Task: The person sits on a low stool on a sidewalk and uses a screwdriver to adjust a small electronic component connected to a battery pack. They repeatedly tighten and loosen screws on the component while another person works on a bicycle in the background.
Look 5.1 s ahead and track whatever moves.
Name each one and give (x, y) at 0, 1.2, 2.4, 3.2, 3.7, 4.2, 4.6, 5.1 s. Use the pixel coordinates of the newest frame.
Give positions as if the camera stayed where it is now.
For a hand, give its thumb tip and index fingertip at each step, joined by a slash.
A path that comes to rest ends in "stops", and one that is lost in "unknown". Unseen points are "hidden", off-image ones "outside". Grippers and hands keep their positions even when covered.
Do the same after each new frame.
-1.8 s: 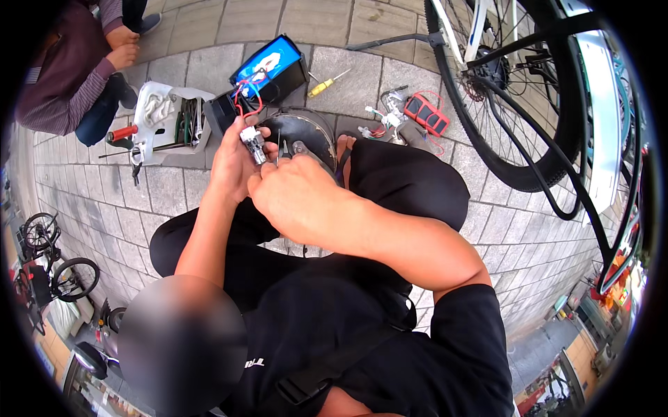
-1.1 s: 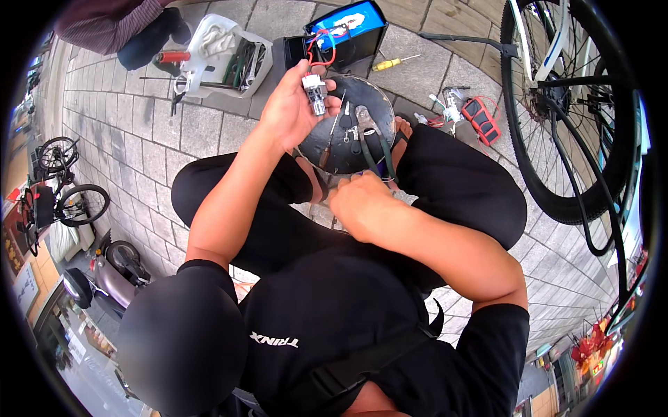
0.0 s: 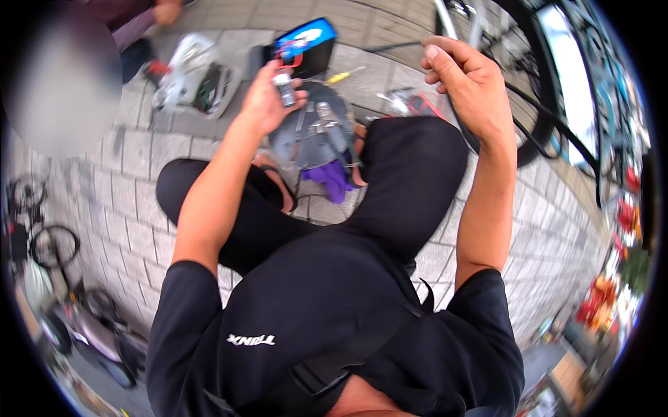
silver lock switch with white wired end: (284, 89) (279, 92) (284, 91) (287, 91) (289, 91) (292, 94) (293, 91) (307, 75)
metal controller box with wire bundle: (398, 103) (401, 128) (396, 122) (404, 115) (406, 107) (395, 95) stops
left hand: (274, 61)/(291, 71) (263, 66)/(285, 75) (260, 66)/(289, 72) (264, 65)/(290, 74) (265, 66)/(292, 75) (273, 67)/(296, 78) (278, 65)/(299, 72) (294, 58)/(307, 61)
right hand: (430, 52)/(424, 50) (418, 146)/(416, 143) (388, 145)/(389, 147) (373, 142)/(375, 140) (374, 142)/(376, 139) (387, 150)/(389, 145) (406, 170)/(408, 167) (463, 175)/(468, 167)

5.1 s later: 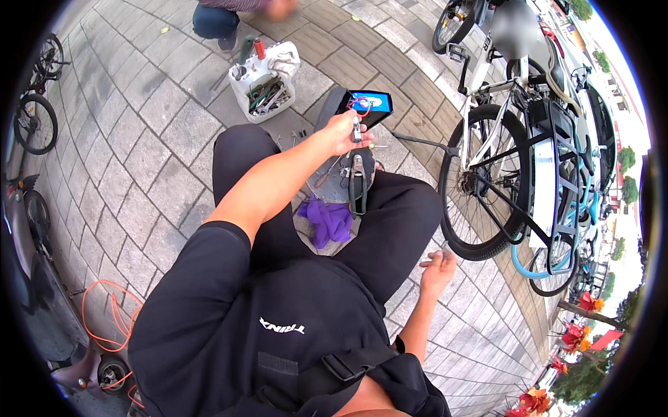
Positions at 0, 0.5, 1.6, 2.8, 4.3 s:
key with black head: hidden (380, 152) (368, 147) (364, 155) (365, 155)
right hand: (438, 251)/(442, 247) (381, 157)/(377, 155) (371, 154)/(364, 165) stops

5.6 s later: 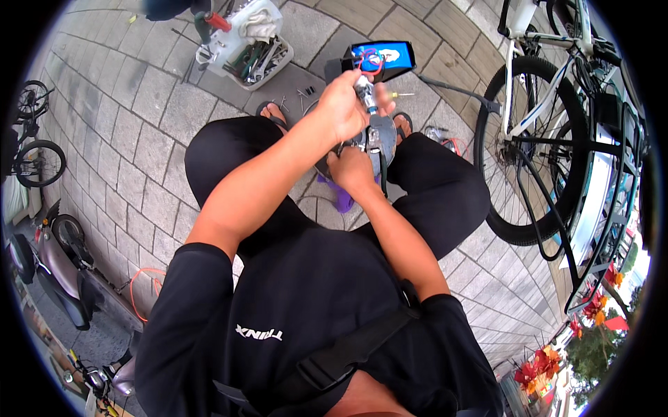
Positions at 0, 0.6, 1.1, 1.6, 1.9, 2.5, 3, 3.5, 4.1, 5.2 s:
silver lock switch with white wired end: (366, 95) (364, 105) (359, 104) (359, 104) (359, 103) (361, 115) stops
long screwdriver with brown handle: hidden (375, 178) (360, 175) (363, 174) (362, 175) (361, 181) stops
key with black head: (374, 119) (367, 132) (363, 132) (362, 132) (363, 132) (361, 144) stops
left hand: (357, 71)/(373, 78) (360, 80)/(373, 89) (356, 79)/(367, 86) (355, 79)/(367, 86) (355, 80)/(367, 87) (358, 94)/(369, 100) stops
right hand: (331, 155)/(343, 165) (381, 201)/(375, 213) (364, 200)/(354, 212) (366, 198)/(356, 210) (365, 200)/(356, 210) (363, 207)/(355, 217) (371, 146)/(362, 161) (372, 142)/(367, 155) (371, 147)/(364, 159) (373, 149)/(363, 159)

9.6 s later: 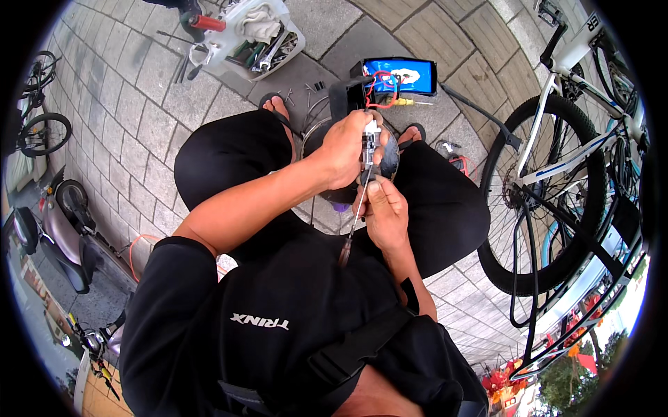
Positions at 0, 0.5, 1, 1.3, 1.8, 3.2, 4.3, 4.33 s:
silver lock switch with white wired end: (369, 142) (369, 144) (367, 144) (371, 129) (357, 131) (365, 143) stops
long screwdriver with brown handle: (355, 219) (354, 219) (353, 219) (353, 203) (341, 199) (350, 215) stops
key with black head: (367, 176) (365, 176) (364, 177) (360, 170) (354, 159) (361, 175) stops
left hand: (368, 116)/(379, 125) (368, 117)/(378, 127) (367, 116)/(377, 125) (375, 100)/(380, 114) (359, 109)/(364, 117) (366, 117)/(375, 125) stops
right hand: (374, 181)/(362, 196) (370, 182)/(358, 186) (369, 181)/(359, 190) (366, 176)/(361, 180) (358, 163)/(349, 172) (366, 181)/(355, 190) (368, 182)/(358, 185) (368, 181)/(360, 182)

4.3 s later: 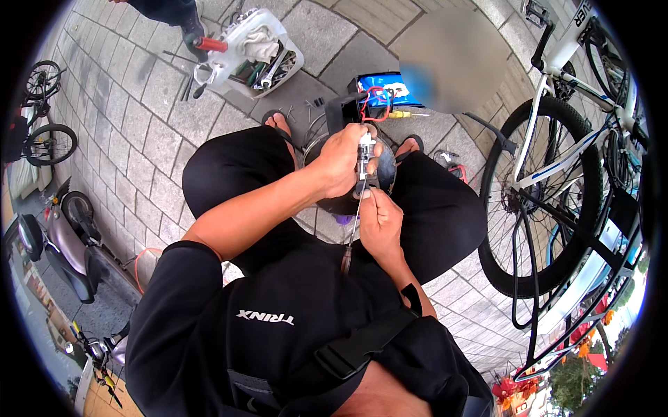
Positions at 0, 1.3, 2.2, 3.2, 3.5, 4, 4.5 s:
silver lock switch with white wired end: (364, 154) (366, 158) (366, 159) (351, 151) (349, 149) (355, 151) (357, 146)
long screwdriver with brown handle: (354, 227) (354, 229) (356, 228) (337, 214) (335, 213) (340, 216) (351, 223)
key with black head: (361, 187) (363, 191) (363, 191) (347, 184) (344, 183) (351, 184) (370, 201)
left hand: (365, 129)/(374, 138) (367, 132)/(375, 142) (366, 132)/(373, 140) (354, 125)/(360, 134) (352, 125)/(358, 135) (356, 128)/(362, 137) (355, 120)/(363, 129)
right hand: (366, 193)/(359, 194) (367, 200)/(353, 204) (367, 200)/(357, 200) (350, 194)/(341, 197) (346, 191)/(335, 199) (351, 196)/(344, 203) (373, 210)/(362, 217)

